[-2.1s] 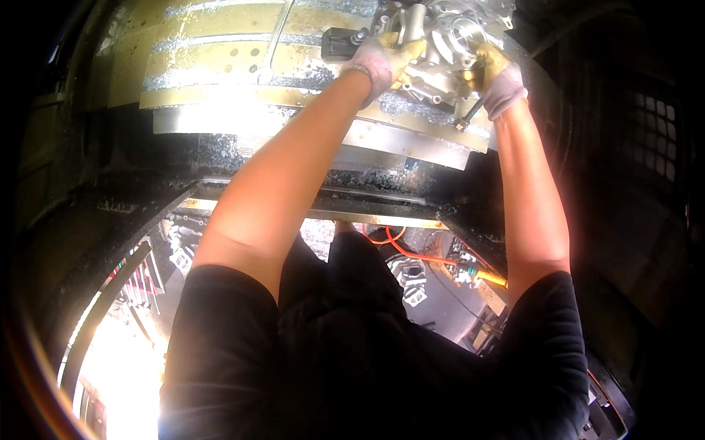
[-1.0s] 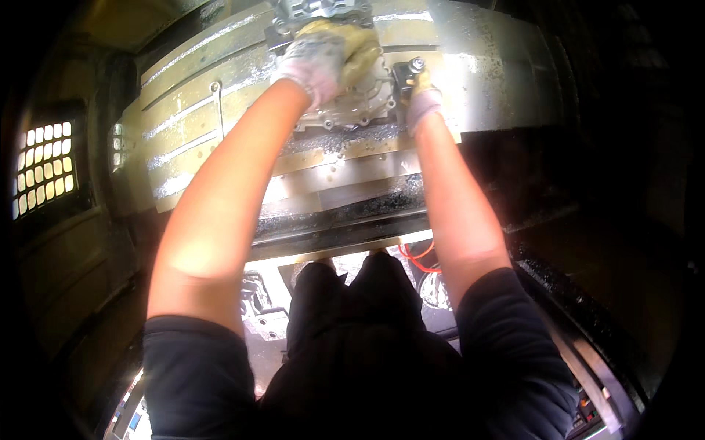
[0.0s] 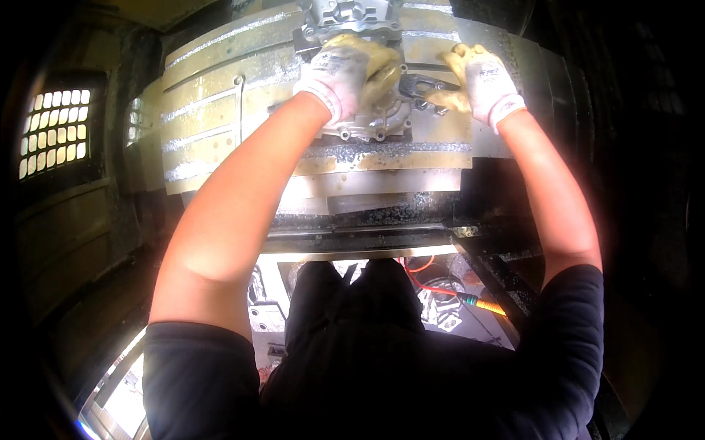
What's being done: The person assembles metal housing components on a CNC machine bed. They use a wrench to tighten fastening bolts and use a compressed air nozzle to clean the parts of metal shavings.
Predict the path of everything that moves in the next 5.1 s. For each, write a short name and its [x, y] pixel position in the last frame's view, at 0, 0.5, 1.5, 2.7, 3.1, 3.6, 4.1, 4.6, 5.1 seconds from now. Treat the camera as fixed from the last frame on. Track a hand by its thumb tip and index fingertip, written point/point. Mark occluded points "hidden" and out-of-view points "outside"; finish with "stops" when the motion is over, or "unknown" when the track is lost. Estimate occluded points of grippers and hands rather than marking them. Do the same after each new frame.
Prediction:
silver combination wrench: [239, 113] [239, 113] [239, 113] [239, 113] [244, 119] [447, 21] [411, 11] [422, 19] [518, 59]
black slotted clamp with two bolts: [427, 91] [424, 94] [443, 94] stops
short black slotted clamp: [278, 109] [278, 109] [300, 109] [289, 109] stops
left hand: [396, 72]/[392, 55] [400, 69]/[391, 52] [296, 119]/[297, 103] [241, 133]/[235, 129] [256, 136]/[250, 139] [316, 16]/[304, 8] outside outside [395, 88]/[412, 80]
right hand: [440, 93]/[442, 61] [428, 93]/[442, 84] [311, 52]/[320, 26] [309, 56]/[315, 24] [310, 54]/[322, 22] [414, 38]/[403, 36] [401, 39]/[398, 27] [402, 43]/[405, 30] [518, 59]/[516, 76]

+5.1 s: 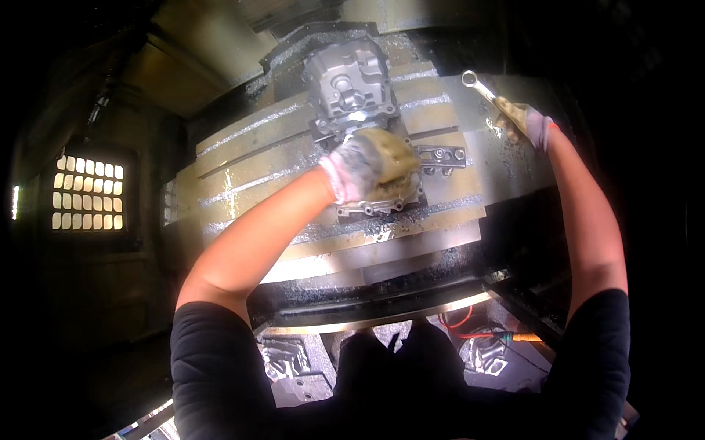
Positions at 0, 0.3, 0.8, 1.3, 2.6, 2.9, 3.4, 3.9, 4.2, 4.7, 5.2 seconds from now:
silver combination wrench: [498, 102] [451, 87] [398, 71] [420, 113] [467, 163] [417, 208] [373, 249] [306, 253] [338, 231] [267, 226] [248, 183]
left hand: [398, 165]/[410, 155] [392, 178]/[402, 173] [387, 188]/[402, 174] [396, 175]/[402, 168] [390, 166]/[402, 147] [411, 176]/[413, 157] [378, 190]/[378, 175] [322, 211]/[339, 219] [359, 210]/[357, 211] [281, 232]/[283, 226] [276, 188]/[277, 190]
right hand: [497, 103]/[501, 119] [446, 86]/[466, 88] [394, 94]/[403, 76] [423, 123]/[428, 128] [488, 161]/[483, 174] [437, 216]/[427, 230] [403, 242]/[387, 262] [347, 177]/[350, 147] [330, 166]/[328, 133] [334, 167]/[335, 136] [337, 168]/[337, 137]

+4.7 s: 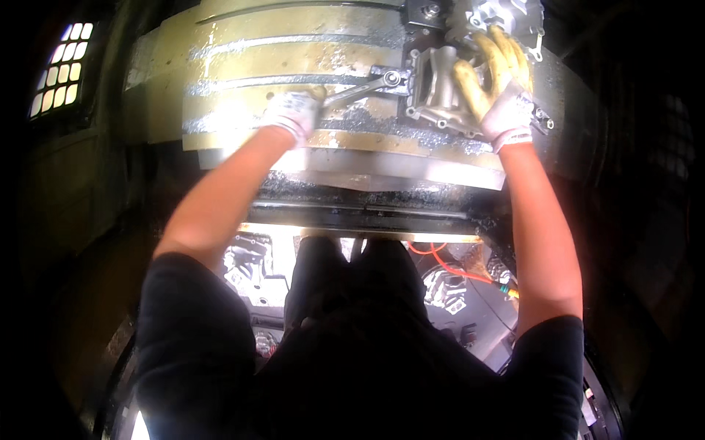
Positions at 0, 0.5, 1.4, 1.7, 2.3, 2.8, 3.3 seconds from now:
silver combination wrench: [336, 99] [352, 37] [372, 27] outside outside [300, 4] [406, 230]
left hand: [313, 110]/[312, 103] [343, 52]/[333, 54] [318, 22]/[340, 20] outside outside outside [441, 257]/[442, 219]
right hand: [464, 68]/[480, 38] [463, 70]/[481, 41] [467, 71]/[485, 40] [461, 66]/[480, 35] [462, 74]/[485, 37] [460, 69]/[485, 39] [386, 300]/[371, 284]

